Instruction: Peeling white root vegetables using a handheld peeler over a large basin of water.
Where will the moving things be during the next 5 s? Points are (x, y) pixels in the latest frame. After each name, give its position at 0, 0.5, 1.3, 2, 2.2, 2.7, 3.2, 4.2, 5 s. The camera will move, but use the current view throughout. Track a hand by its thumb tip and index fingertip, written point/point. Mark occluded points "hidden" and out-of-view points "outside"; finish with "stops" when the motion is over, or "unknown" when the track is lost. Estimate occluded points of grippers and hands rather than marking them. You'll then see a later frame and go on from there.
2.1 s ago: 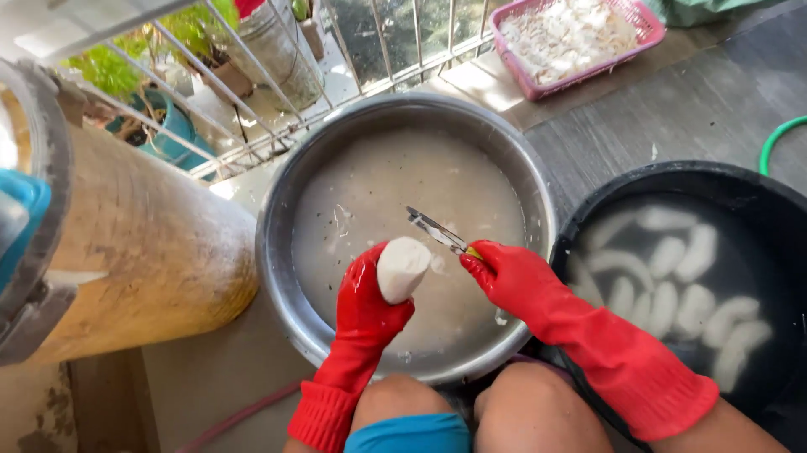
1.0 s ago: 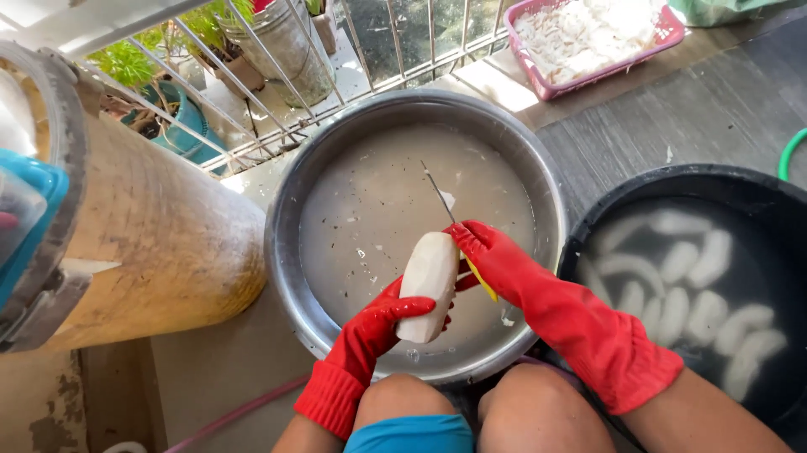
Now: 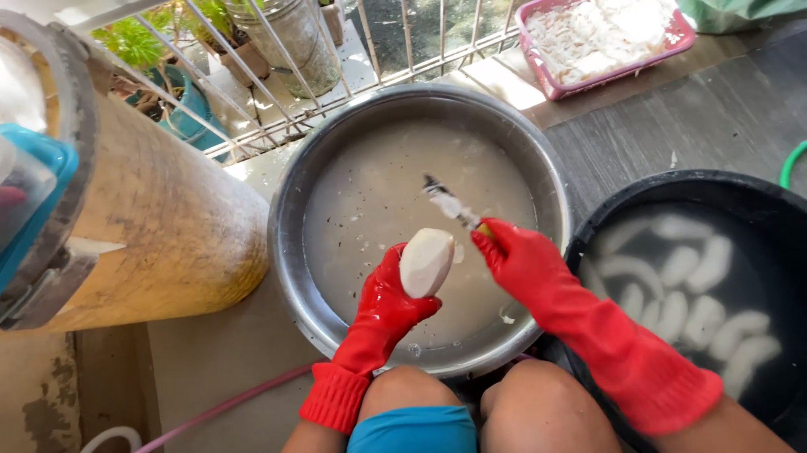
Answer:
yellow-handled vegetable peeler: (463, 215) (462, 235) (464, 220) (434, 239) (460, 230) (440, 268) hidden hidden hidden
thick white root piece: (426, 263) (428, 268) (415, 279) (415, 281) (411, 293) (397, 271) (393, 273) (415, 268) (650, 304)
left hand: (443, 299)/(414, 243) (423, 291)/(414, 241) (445, 319)/(411, 248) (415, 318)/(430, 268) (400, 306)/(435, 277) (365, 251)/(418, 261) (415, 263)/(382, 245) (392, 242)/(431, 253) (442, 264)/(434, 245)
right hand: (475, 238)/(480, 226) (479, 259)/(480, 247) (476, 243)/(482, 223) (461, 259)/(461, 236) (471, 253)/(472, 235) (441, 284)/(436, 260) (495, 296)/(489, 281) (496, 301)/(490, 292) (665, 306)/(647, 305)

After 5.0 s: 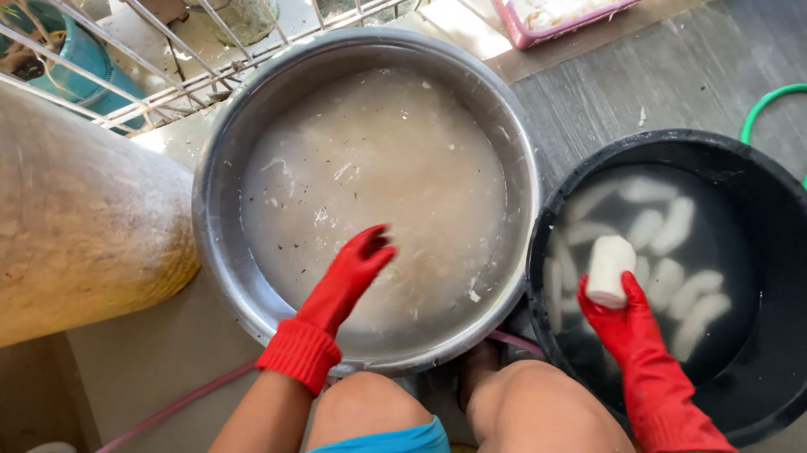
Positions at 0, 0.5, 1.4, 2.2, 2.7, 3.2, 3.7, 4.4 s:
yellow-handled vegetable peeler: hidden hidden hidden hidden hidden (374, 244) (423, 235) (401, 236)
thick white root piece: (610, 271) (641, 234) stops
curved tapered white root piece: hidden hidden hidden hidden (357, 276) (352, 263) (351, 266) (355, 237)
left hand: (397, 255)/(387, 229) (338, 285)/(321, 264) (342, 218)/(331, 209) (356, 278)/(341, 272) (376, 270)/(371, 271) (373, 266)/(368, 256) (368, 284)/(346, 281) (372, 293)/(368, 231)
right hand: (626, 274)/(608, 273) (561, 243)/(566, 222) (441, 253)/(434, 223) (419, 313)/(413, 315) (377, 313)/(381, 284) (382, 298)/(382, 290) (433, 257)/(432, 243) (418, 257)/(421, 231)

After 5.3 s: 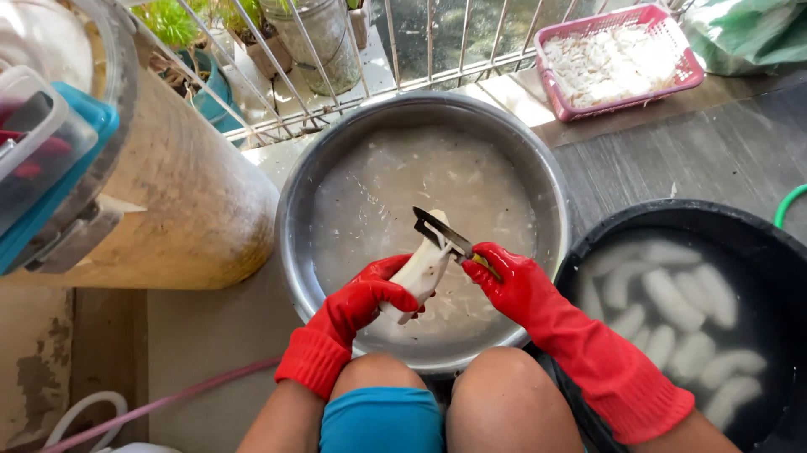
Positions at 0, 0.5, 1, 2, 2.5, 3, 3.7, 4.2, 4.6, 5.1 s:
yellow-handled vegetable peeler: (459, 245) (443, 250) (453, 225) (461, 234) (428, 235) (406, 265) (427, 224) (428, 224) (459, 204) (417, 219)
curved tapered white root piece: (422, 266) (417, 251) (416, 258) (411, 244) (404, 244) (394, 233) (396, 241) (407, 252) (418, 265) (410, 268)
left hand: (418, 315)/(432, 263) (435, 300)/(420, 268) (427, 295)/(427, 260) (416, 283)/(419, 241) (374, 238)/(402, 253) (385, 223)/(401, 241) (374, 228)/(407, 245) (391, 257)/(416, 252) (413, 286)/(420, 251) (396, 252)/(423, 256)
right hand: (471, 259)/(476, 248) (459, 265)/(461, 249) (457, 257)/(463, 240) (472, 259)/(473, 248) (442, 262)/(442, 245) (426, 274)/(425, 255) (438, 253)/(438, 237) (449, 240)/(448, 228) (472, 227)/(472, 216) (436, 235)/(431, 234)

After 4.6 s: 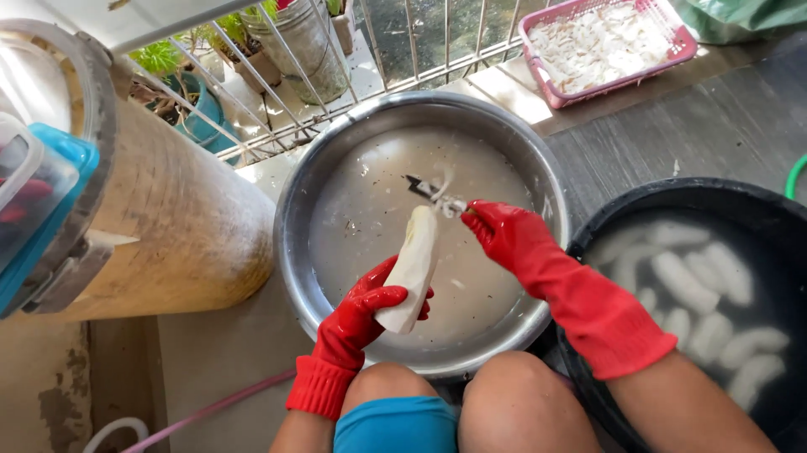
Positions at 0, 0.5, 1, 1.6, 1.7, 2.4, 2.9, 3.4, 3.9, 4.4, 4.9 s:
yellow-handled vegetable peeler: (450, 204) (409, 222) (393, 282) (412, 230) (413, 228) (422, 217) (413, 230) (448, 235) (438, 238) (434, 245) (413, 269)
curved tapered white root piece: (412, 269) (405, 272) (384, 261) (387, 273) (389, 274) (384, 264) (383, 272) (405, 280) (393, 277) (391, 274) (397, 280)
left hand: (407, 292)/(415, 254) (388, 257)/(418, 258) (359, 250)/(396, 262) (361, 247)/(409, 266) (367, 255)/(407, 262) (374, 277)/(389, 292) (374, 244)/(401, 260) (392, 250)/(410, 270) (397, 280)/(403, 251) (369, 251)/(404, 263) (380, 250)/(409, 263)
right hand: (465, 226)/(464, 214) (429, 237)/(424, 236) (412, 291)/(414, 276) (432, 245)/(432, 235) (433, 248)/(433, 237) (430, 249)/(430, 236) (428, 249)/(429, 236) (439, 221)/(422, 224) (439, 243)/(440, 241) (441, 258)/(451, 259) (425, 281)/(433, 272)

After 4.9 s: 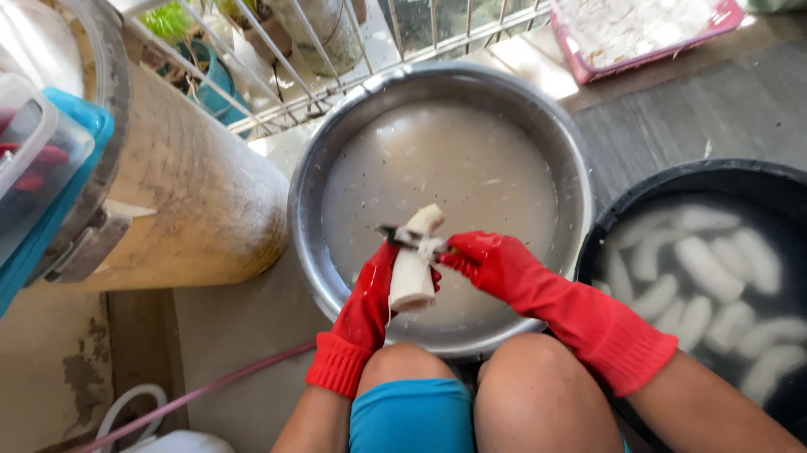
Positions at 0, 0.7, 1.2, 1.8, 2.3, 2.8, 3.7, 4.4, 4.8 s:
yellow-handled vegetable peeler: (430, 247) (431, 237) (431, 229) (435, 240) (449, 227) (452, 216) (433, 264) (435, 253) (411, 265)
curved tapered white root piece: (414, 258) (417, 249) (411, 244) (413, 249) (412, 253) (400, 241) (402, 236) (404, 243) (396, 231)
left hand: (397, 228)/(425, 241) (407, 234)/(424, 242) (409, 232)/(421, 235) (414, 238)/(418, 218) (389, 227)/(414, 232) (387, 230)/(413, 228) (373, 219)/(404, 222) (383, 223)/(418, 232) (372, 222)/(408, 231)
right hand: (443, 259)/(451, 250) (445, 255)/(450, 253) (446, 251)/(451, 244) (452, 263)/(455, 261) (458, 242)/(464, 242) (462, 241)/(467, 236) (452, 272)/(459, 272) (456, 272)/(452, 264) (434, 269)/(435, 258)

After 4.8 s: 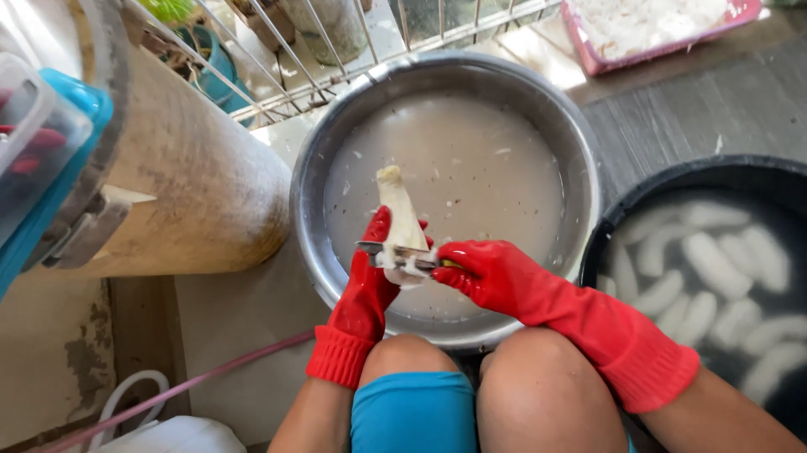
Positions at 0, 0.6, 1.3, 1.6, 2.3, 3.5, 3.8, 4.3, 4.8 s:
yellow-handled vegetable peeler: (417, 259) (421, 247) (445, 213) (469, 183) (474, 194) (496, 252) (487, 230) (470, 241) (445, 217)
curved tapered white root piece: (402, 224) (402, 226) (420, 247) (429, 256) (419, 237) (417, 269) (452, 246) (441, 232) (428, 227)
left hand: (378, 214)/(414, 224) (376, 212)/(414, 213) (417, 236)/(438, 247) (419, 243)/(448, 252) (419, 231)/(430, 236) (413, 291)/(408, 263) (456, 259)/(442, 229) (481, 260)/(462, 208) (441, 252)/(425, 226)
right hand: (441, 264)/(442, 253) (435, 262)/(438, 254) (455, 239)/(460, 227) (471, 215)/(478, 202) (490, 221)/(488, 228) (491, 258)/(495, 262) (483, 230)/(470, 240) (493, 230)/(477, 235) (464, 240)/(464, 220)

